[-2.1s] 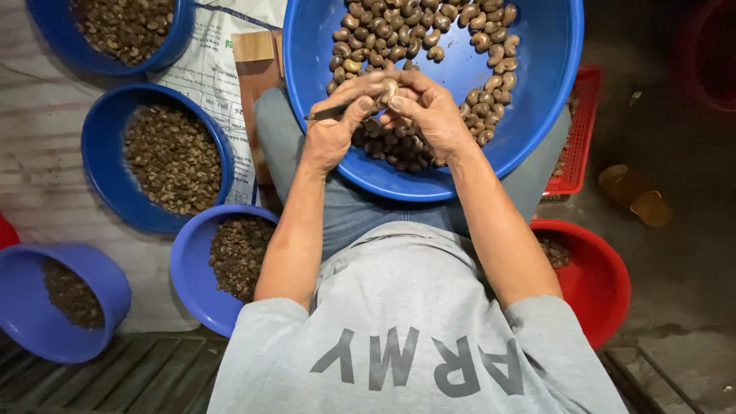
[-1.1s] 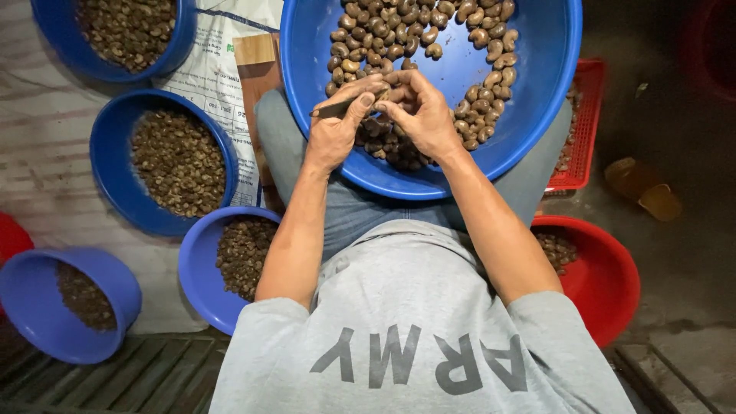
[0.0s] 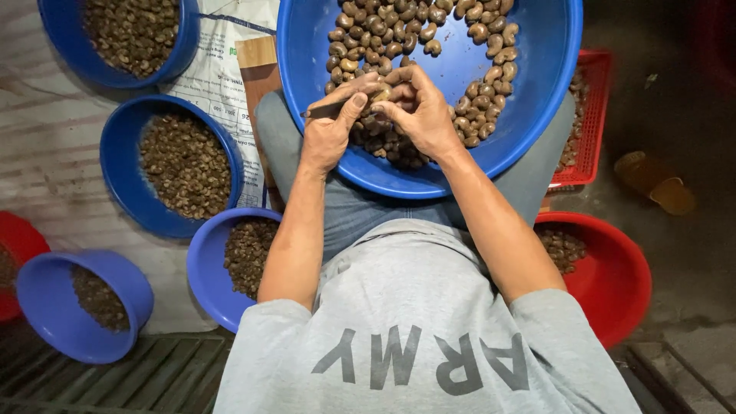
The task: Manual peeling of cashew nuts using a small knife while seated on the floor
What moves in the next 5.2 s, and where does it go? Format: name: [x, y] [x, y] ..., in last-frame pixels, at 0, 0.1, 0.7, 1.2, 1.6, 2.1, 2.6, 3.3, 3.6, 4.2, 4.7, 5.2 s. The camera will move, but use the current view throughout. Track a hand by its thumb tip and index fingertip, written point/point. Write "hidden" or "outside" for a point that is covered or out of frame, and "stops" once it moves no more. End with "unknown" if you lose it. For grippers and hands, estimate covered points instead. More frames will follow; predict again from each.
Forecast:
small dark knife: [327, 110] [327, 110] [329, 111] [334, 112] [332, 112] [334, 108] [323, 106] [309, 106] [297, 114] [309, 106] [315, 111] [316, 114]
brown cashew nut: [378, 94] [382, 90] [383, 94] [383, 92] [381, 92] [415, 89] hidden hidden hidden hidden hidden hidden
brown cashew nut: hidden hidden hidden hidden hidden hidden hidden hidden hidden [353, 84] [368, 98] [367, 101]
left hand: [366, 97]/[376, 85] [365, 96]/[374, 81] [367, 99]/[374, 87] [371, 102]/[377, 87] [372, 100]/[380, 87] [367, 94]/[371, 81] [355, 91]/[361, 85] [336, 89]/[337, 72] [322, 90]/[322, 73] [335, 90]/[337, 73] [352, 105]/[363, 94] [352, 105]/[362, 96]
right hand: [377, 107]/[389, 79] [380, 104]/[391, 78] [377, 106]/[385, 84] [393, 88]/[379, 85] [382, 105]/[378, 77] [408, 102]/[411, 87] [555, 210]/[559, 215] [479, 110]/[477, 99] [374, 96]/[350, 74] [361, 91]/[362, 71] [370, 108]/[370, 75] [367, 116]/[368, 83]

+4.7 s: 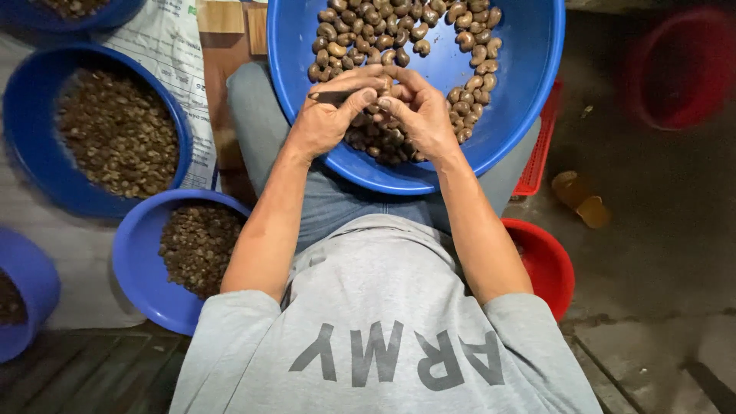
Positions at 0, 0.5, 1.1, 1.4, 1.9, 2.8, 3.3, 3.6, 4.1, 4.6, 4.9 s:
left hand: [374, 96]/[384, 86] [374, 95]/[382, 88] [373, 93]/[379, 79] [374, 99]/[380, 89] [373, 89]/[382, 80] [372, 87]/[377, 81] [370, 89]/[374, 76] [374, 88]/[376, 74] [368, 88]/[370, 76] [371, 84]/[377, 72] [376, 88]/[380, 69]
right hand: [383, 102]/[384, 68] [377, 110]/[383, 76] [374, 112]/[385, 81] [376, 110]/[384, 77] [382, 99]/[388, 71] [524, 143]/[544, 138] [506, 257]/[518, 255] [549, 188]/[561, 178] [414, 135]/[414, 116] [399, 85]/[399, 77] [391, 92]/[390, 69]

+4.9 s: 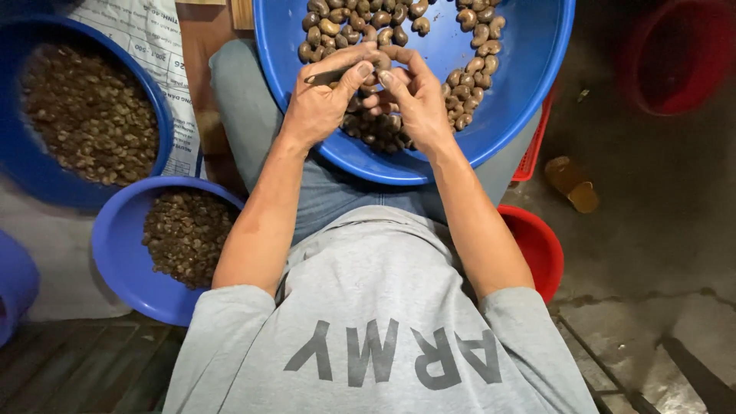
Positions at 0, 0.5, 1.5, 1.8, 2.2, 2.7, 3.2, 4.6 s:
brown cashew nut: [381, 63] [383, 61] [379, 78] [378, 76] [375, 74] [381, 78] hidden hidden
left hand: [368, 71]/[372, 50] [360, 72]/[368, 48] [370, 78]/[379, 69] [367, 75]/[375, 55] [364, 72]/[370, 56] [370, 85]/[376, 69] [366, 72]/[370, 57] [357, 69]/[358, 54]
right hand: [383, 76]/[382, 50] [388, 75]/[381, 57] [376, 95]/[382, 61] [375, 91]/[384, 61] [373, 90]/[379, 65] [394, 74]/[373, 73] [458, 85]/[455, 73] [369, 94]/[365, 74]

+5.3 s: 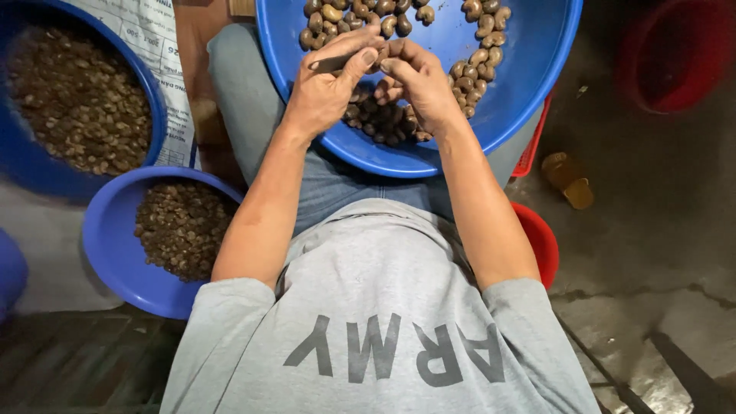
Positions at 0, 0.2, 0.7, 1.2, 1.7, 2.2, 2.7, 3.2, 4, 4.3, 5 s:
left hand: [374, 57]/[380, 40] [376, 61]/[385, 48] [369, 58]/[377, 38] [369, 61]/[378, 37] [373, 70]/[382, 56] [367, 59]/[378, 50] [376, 54]/[385, 46] [374, 52]/[383, 42] [379, 57]/[383, 46] stops
right hand: [386, 63]/[379, 58] [389, 62]/[379, 53] [388, 63]/[381, 52] [400, 58]/[385, 31] [401, 59]/[386, 28] [405, 58]/[389, 27] [391, 66]/[387, 28] [384, 67]/[387, 39] [384, 66]/[384, 53] [378, 72]/[379, 54] [390, 72]/[391, 51]

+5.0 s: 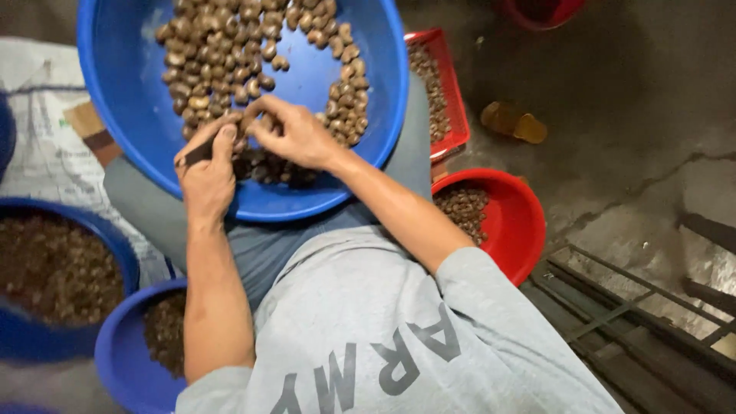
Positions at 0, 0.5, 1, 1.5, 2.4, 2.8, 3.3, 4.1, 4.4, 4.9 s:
small dark knife: [200, 153] [202, 151] [198, 153] [189, 157] [182, 155] [180, 159] [167, 158] [176, 161] [172, 164] [185, 152]
brown cashew nut: [246, 124] [442, 112] hidden hidden hidden hidden hidden hidden hidden hidden
left hand: [231, 128]/[236, 121] [227, 135]/[228, 122] [220, 136]/[222, 123] [208, 137]/[211, 121] [204, 129]/[210, 115] [208, 131]/[215, 117] [199, 125]/[213, 116] [210, 130]/[221, 121] stops
right hand: [256, 132]/[248, 116] [443, 115]/[451, 106] [468, 222]/[462, 220] [378, 84]/[376, 63] [235, 117]/[244, 110] [238, 117]/[229, 110] [236, 124]/[224, 106] [241, 127]/[236, 101] [236, 134]/[238, 109] [241, 135]/[243, 112]

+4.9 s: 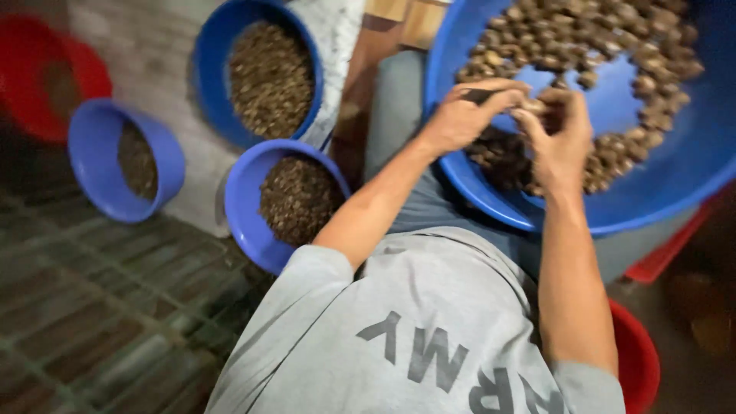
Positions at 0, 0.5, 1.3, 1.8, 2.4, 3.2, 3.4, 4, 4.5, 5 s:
left hand: [513, 98]/[522, 93] [516, 105]/[530, 94] [523, 97]/[538, 93] [524, 100]/[533, 96] [527, 92]/[537, 88] [532, 97]/[535, 98] [521, 96]/[525, 94] [507, 92]/[514, 83] [504, 98]/[512, 88] [497, 80]/[513, 71]
right hand: [517, 116]/[542, 101] [534, 107]/[533, 105] [537, 109]/[543, 101] [534, 109]/[536, 102] [533, 113]/[539, 103] [570, 319]/[581, 330] [547, 322]/[557, 337] [640, 136]/[662, 113] [512, 73]/[523, 27] [538, 93]/[543, 77]

